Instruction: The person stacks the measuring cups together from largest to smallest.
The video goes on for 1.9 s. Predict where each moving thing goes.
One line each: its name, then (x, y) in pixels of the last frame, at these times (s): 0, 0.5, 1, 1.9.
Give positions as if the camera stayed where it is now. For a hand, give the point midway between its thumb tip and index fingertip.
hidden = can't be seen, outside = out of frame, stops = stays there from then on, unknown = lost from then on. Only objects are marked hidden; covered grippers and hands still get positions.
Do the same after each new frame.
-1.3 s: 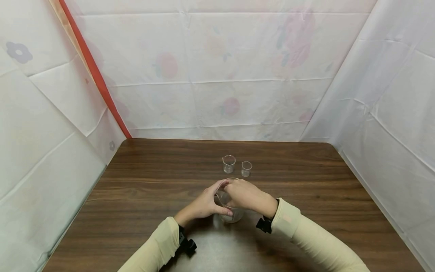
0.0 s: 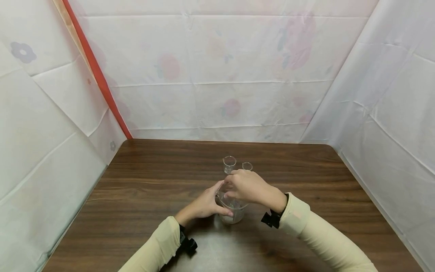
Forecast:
right hand: (219, 192) (220, 186) (221, 180) (220, 171)

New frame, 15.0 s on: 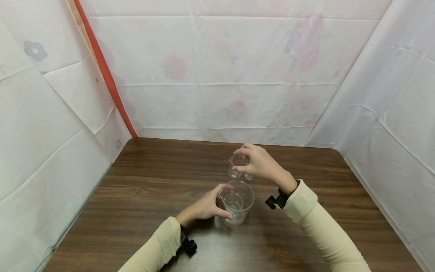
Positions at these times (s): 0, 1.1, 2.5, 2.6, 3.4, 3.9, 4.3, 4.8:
small clear glass beaker: (237, 165) (237, 170) (238, 178) (238, 179) (238, 185) (237, 190) (238, 191) (236, 195)
right hand: (228, 162) (227, 169) (226, 177) (226, 178) (226, 183) (226, 187) (226, 190) (224, 193)

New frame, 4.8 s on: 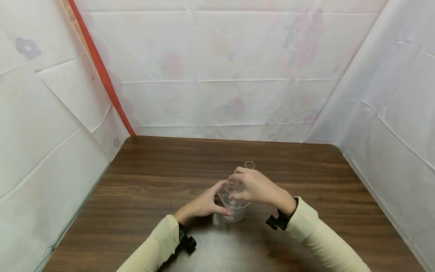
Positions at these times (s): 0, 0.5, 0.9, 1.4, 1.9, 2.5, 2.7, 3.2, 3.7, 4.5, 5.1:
small clear glass beaker: (235, 193) (234, 196) (233, 198) (232, 199) (233, 200) (232, 202) stops
right hand: (223, 191) (221, 196) (221, 198) (222, 199) (221, 200) (221, 201) (222, 201) stops

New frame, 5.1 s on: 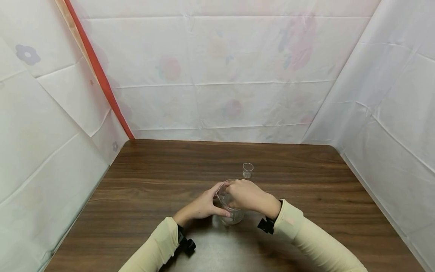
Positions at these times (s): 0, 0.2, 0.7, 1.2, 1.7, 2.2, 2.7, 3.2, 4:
right hand: (223, 203) (223, 202) (219, 199) (220, 192) (221, 186) (224, 181) (227, 178) (229, 175) (232, 172)

